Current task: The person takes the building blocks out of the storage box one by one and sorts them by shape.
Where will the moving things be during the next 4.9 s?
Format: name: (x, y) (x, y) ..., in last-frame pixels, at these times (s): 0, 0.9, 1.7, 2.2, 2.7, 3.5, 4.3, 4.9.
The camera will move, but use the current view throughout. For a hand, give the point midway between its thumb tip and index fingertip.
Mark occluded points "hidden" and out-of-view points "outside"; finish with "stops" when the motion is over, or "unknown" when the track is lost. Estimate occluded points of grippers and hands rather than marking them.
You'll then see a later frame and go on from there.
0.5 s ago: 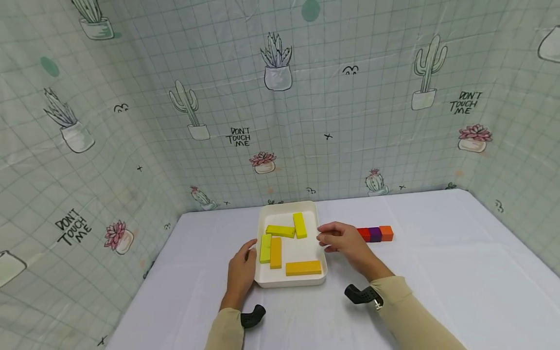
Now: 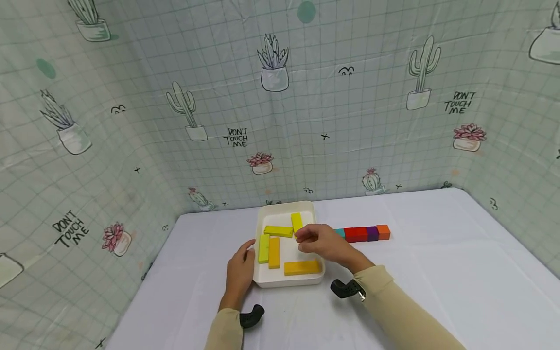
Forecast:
long orange-yellow block: (302, 267) (302, 267) (300, 268) (297, 259) (291, 256) (294, 246) (313, 243) (324, 243)
right hand: (300, 241) (298, 264) (303, 268) (297, 261) (293, 257) (294, 244) (315, 243) (325, 243)

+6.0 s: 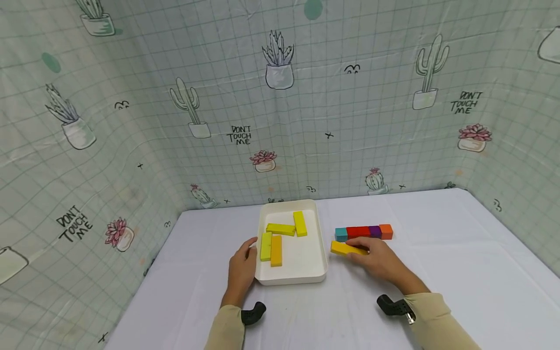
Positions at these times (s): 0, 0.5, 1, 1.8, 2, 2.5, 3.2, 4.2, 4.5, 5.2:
right hand: (347, 248) (351, 249) (351, 252) (351, 251) (352, 251) (352, 251) (360, 243) (370, 235) (369, 233) (359, 229)

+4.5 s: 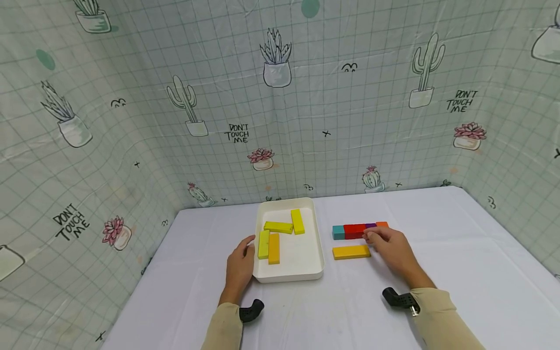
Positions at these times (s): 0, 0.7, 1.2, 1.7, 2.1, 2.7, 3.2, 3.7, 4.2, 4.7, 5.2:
right hand: (366, 231) (356, 226) (324, 221) (307, 214) (300, 213) (295, 214) (296, 216) stops

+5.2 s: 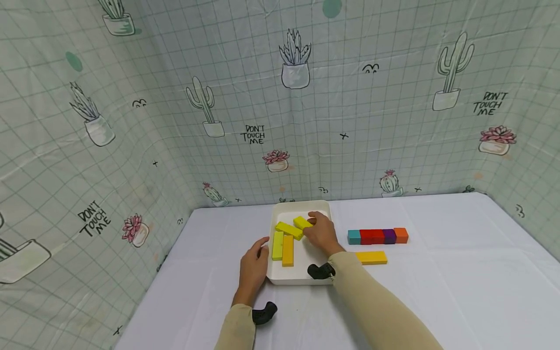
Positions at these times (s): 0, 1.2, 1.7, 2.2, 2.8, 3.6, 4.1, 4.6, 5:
long yellow block: (304, 225) (306, 219) (311, 222) (319, 224) (331, 226) (360, 232) (372, 240) (367, 260) (371, 268)
right hand: (309, 221) (315, 216) (322, 219) (331, 221) (343, 224) (372, 231) (383, 237) (379, 255) (378, 261)

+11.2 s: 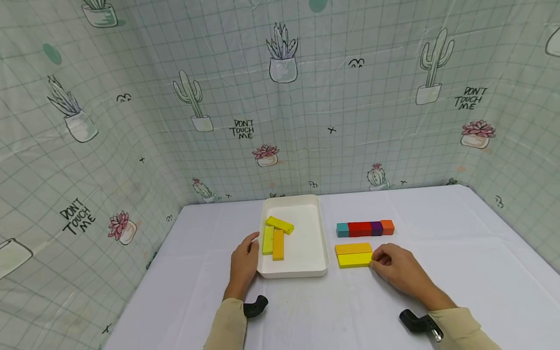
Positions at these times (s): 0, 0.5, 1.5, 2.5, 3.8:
right hand: (372, 259) (374, 253) (337, 234) (302, 215) (290, 223)

